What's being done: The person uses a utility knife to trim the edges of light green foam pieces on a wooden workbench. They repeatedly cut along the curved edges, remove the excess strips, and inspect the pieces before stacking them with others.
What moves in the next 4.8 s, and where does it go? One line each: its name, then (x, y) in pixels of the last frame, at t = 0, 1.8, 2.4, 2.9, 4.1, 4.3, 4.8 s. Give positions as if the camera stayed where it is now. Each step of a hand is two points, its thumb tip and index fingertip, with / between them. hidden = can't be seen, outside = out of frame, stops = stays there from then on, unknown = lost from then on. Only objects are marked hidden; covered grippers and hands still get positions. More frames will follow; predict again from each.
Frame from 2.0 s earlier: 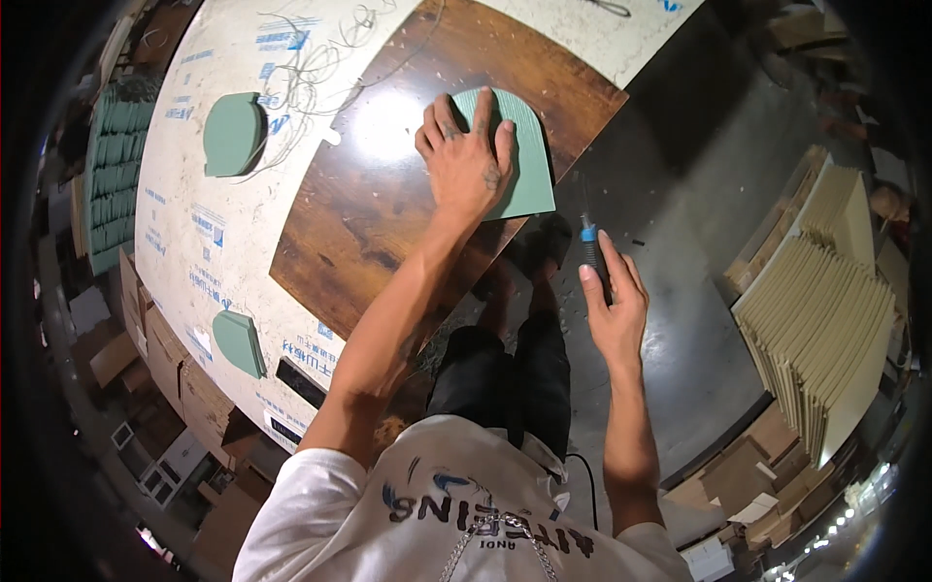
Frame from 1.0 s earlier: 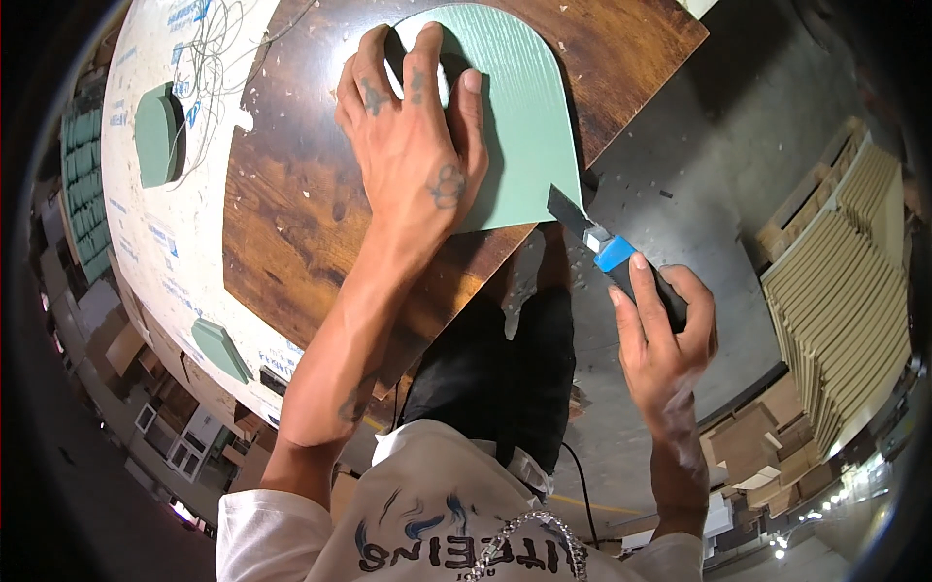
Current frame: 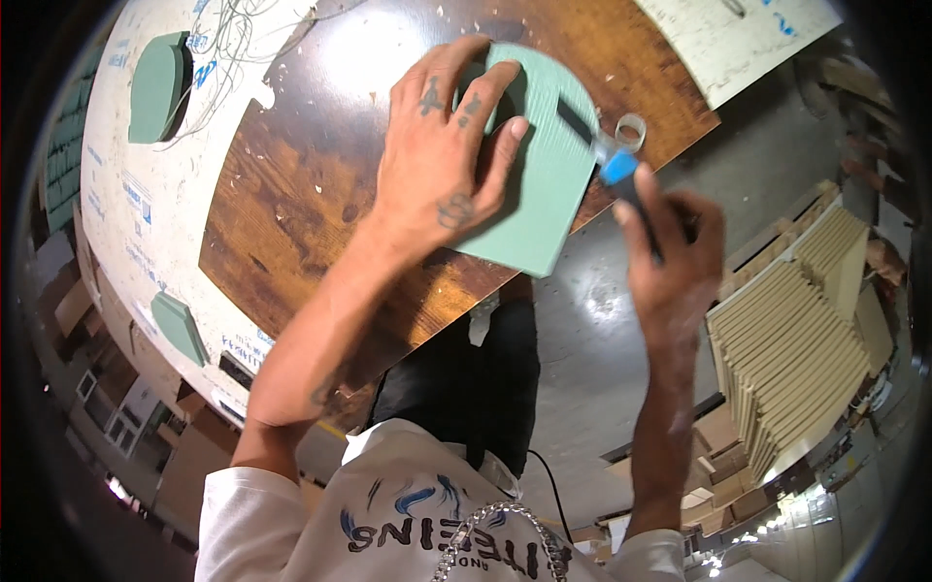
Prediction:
blue and black utility knife: (617, 167) (616, 81) (566, 38) (620, 77) (347, 28) outside (707, 252)
green arch-shaped piece: (521, 160) (450, 142) (455, 138) (465, 131) (467, 141) (475, 138) (539, 201)
left hand: (517, 121)/(516, 68) (417, 124)/(321, 138) (447, 148)/(380, 154) (415, 102)/(350, 92) (429, 108)/(388, 107) (446, 102)/(383, 68) (606, 226)/(522, 135)
right hand: (617, 218)/(636, 176) (648, 111)/(623, 63) (606, 50)/(561, 15) (647, 96)/(616, 53) (389, 20)/(356, 3) (514, 12)/outside (665, 227)/(668, 234)

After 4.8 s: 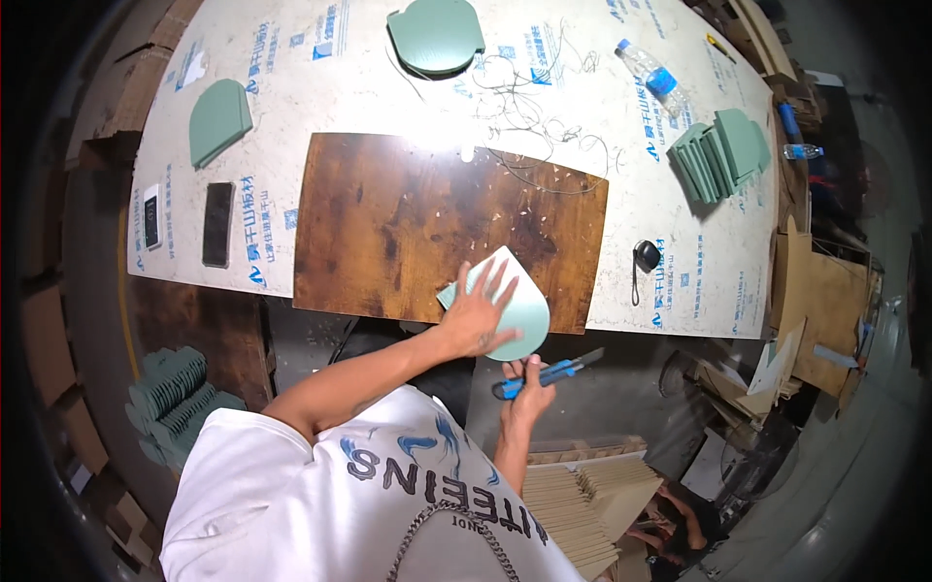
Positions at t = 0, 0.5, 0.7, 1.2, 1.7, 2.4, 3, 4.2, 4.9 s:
blue and black utility knife: (545, 375) (538, 344) (524, 310) (502, 301) (501, 276) (515, 267) (524, 247) (533, 266) (534, 216)
green arch-shaped piece: (498, 306) (457, 254) (454, 229) (457, 225) (457, 225) (449, 230) (453, 227) (464, 210) (459, 207)
left hand: (514, 335)/(516, 279) (457, 209)/(463, 203) (455, 190)/(447, 170) (455, 200)/(448, 177) (445, 206)/(443, 195) (462, 209)/(449, 177) (475, 211)/(477, 185) (464, 191)/(439, 165) (456, 195)/(443, 172)
right hand: (534, 354)/(532, 359) (545, 334)/(534, 327) (513, 326)/(528, 309) (500, 320)/(516, 303) (503, 294)/(515, 272) (515, 282)/(527, 264) (525, 264)/(535, 241) (531, 280)/(544, 258) (540, 228)/(542, 204)

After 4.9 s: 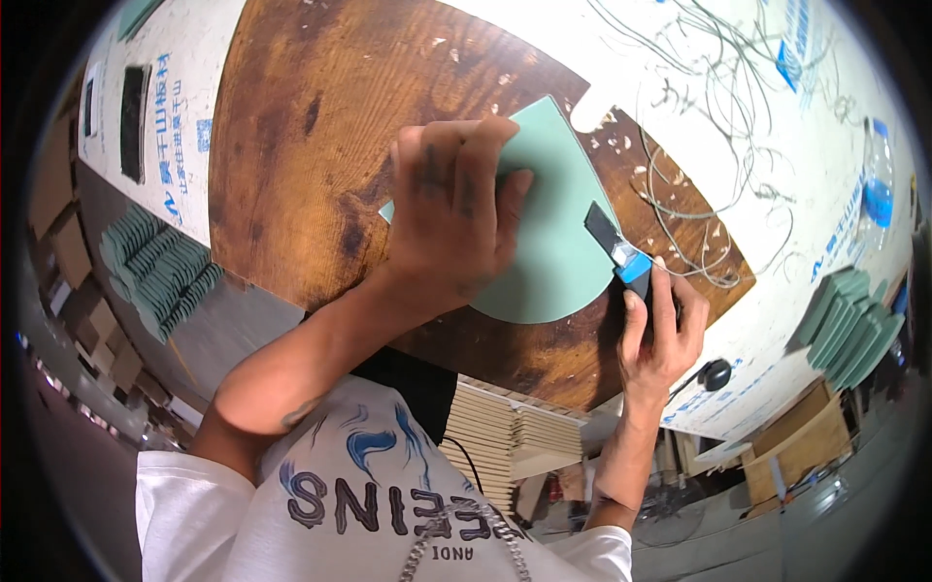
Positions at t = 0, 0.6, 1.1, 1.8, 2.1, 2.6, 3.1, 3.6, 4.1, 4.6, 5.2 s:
blue and black utility knife: (632, 268) (598, 108) (592, 386) (544, 468) outside outside outside outside outside outside outside
green arch-shaped piece: (513, 218) (520, 228) (516, 230) (492, 404) outside outside outside outside outside outside outside
left hand: (521, 179)/(514, 126) (525, 185)/(509, 152) (560, 199)/(575, 133) (420, 390)/(415, 376) outside unknown
right hand: (629, 289)/(657, 263) (615, 138)/(625, 90) (551, 378)/(559, 388) (512, 434)/(510, 443) outside outside outside outside outside outside outside

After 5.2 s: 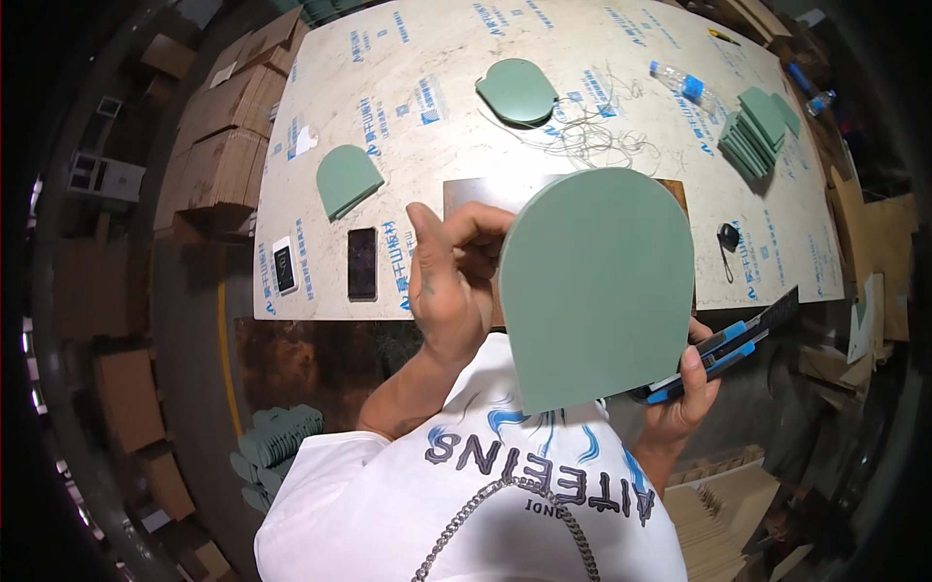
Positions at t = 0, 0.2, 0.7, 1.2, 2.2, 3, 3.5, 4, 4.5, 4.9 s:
blue and black utility knife: (725, 349) (726, 349) (654, 323) (665, 334) (663, 302) (643, 88) (683, 205) (629, 68) (545, 112) (539, 101)
green arch-shaped piece: (597, 288) (594, 269) (509, 290) (528, 294) (556, 255) (608, 69) (639, 171) (595, 50) stops
left hand: (409, 215)/(524, 237) (489, 185)/(535, 213) (535, 160)/(542, 218) (558, 150)/(583, 233) (578, 156)/(596, 197) (481, 286)/(492, 300) (485, 375)/(492, 387) (460, 353)/(462, 365) (481, 354)/(485, 363) (479, 307)/(489, 316)
right hand: (691, 353)/(679, 316) (684, 347)/(675, 304) (618, 339)/(601, 319) (623, 353)/(608, 329) (630, 320)/(613, 298) (630, 84)/(630, 86) (671, 196)/(665, 195) (626, 63)/(623, 66) (532, 115)/(534, 121) (517, 108)/(521, 117)

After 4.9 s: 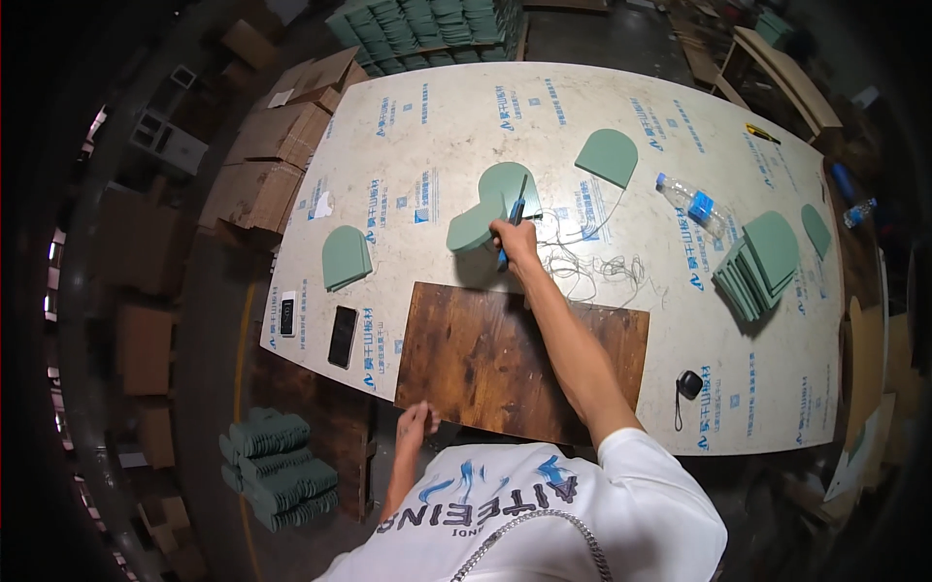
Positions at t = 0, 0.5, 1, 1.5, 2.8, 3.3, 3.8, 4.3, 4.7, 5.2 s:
blue and black utility knife: (514, 221) (529, 436) (503, 486) (481, 464) (491, 463) (507, 463) (526, 454) (494, 464) (481, 464) (480, 469)
green arch-shaped piece: (476, 226) (475, 368) (478, 416) (474, 405) (471, 403) (484, 420) (478, 402) stops
left hand: (422, 402)/(432, 410) (469, 377)/(485, 359) (485, 425)/(504, 403) (496, 405)/(503, 380) (492, 403)/(500, 381) (495, 408)/(491, 373) (479, 407)/(496, 388) (500, 404)/(507, 377) stops
right hand: (489, 228)/(493, 237) (522, 425)/(524, 423) (503, 482)/(510, 477) (466, 470)/(486, 464) (471, 461)/(475, 464) (489, 452)/(511, 449) (515, 443)/(517, 440) (481, 468)/(496, 465) (468, 471)/(472, 478) (466, 473)/(471, 481)

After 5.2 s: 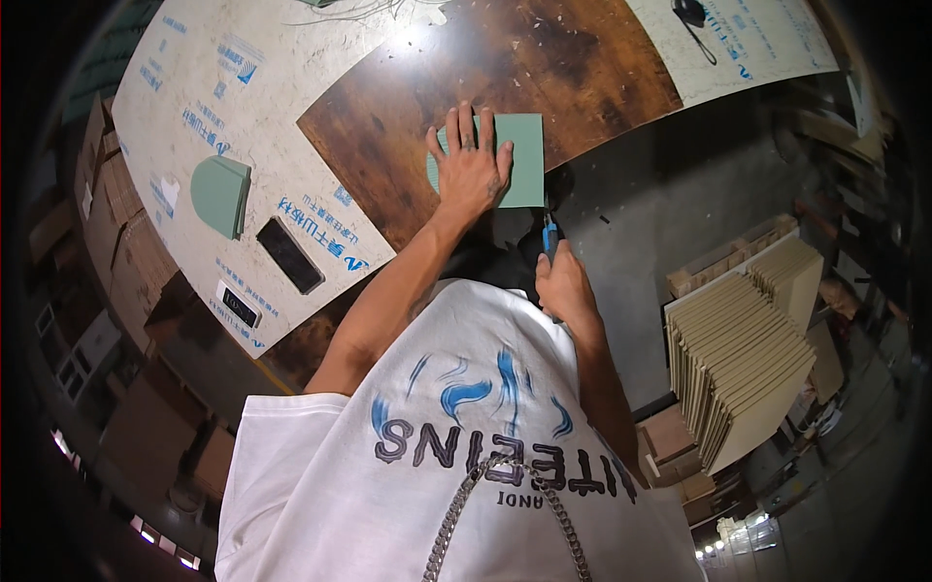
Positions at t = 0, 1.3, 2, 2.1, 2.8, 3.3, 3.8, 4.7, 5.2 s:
blue and black utility knife: (550, 239) (628, 176) (741, 409) (731, 418) (660, 198) (610, 180) (593, 170) (594, 127) (598, 83)
green arch-shaped piece: (489, 160) (529, 192) (554, 286) (547, 294) (560, 61) (538, 72) (544, 77) stops
left hand: (505, 145)/(485, 111) (499, 179)/(490, 163) (459, 244)/(466, 208) (455, 251)/(467, 214) (508, 88)/(540, 70) (501, 48)/(501, 13) (530, 36)/(510, 11) (520, 40)/(515, 15) (528, 39)/(529, 11)
right hand: (541, 256)/(551, 261) (597, 178)/(607, 169) (661, 381)/(705, 370) (652, 387)/(695, 378) (652, 182)/(636, 176) (604, 199)/(618, 176) (588, 197)/(604, 174) (595, 153)/(606, 127) (604, 111)/(612, 87)

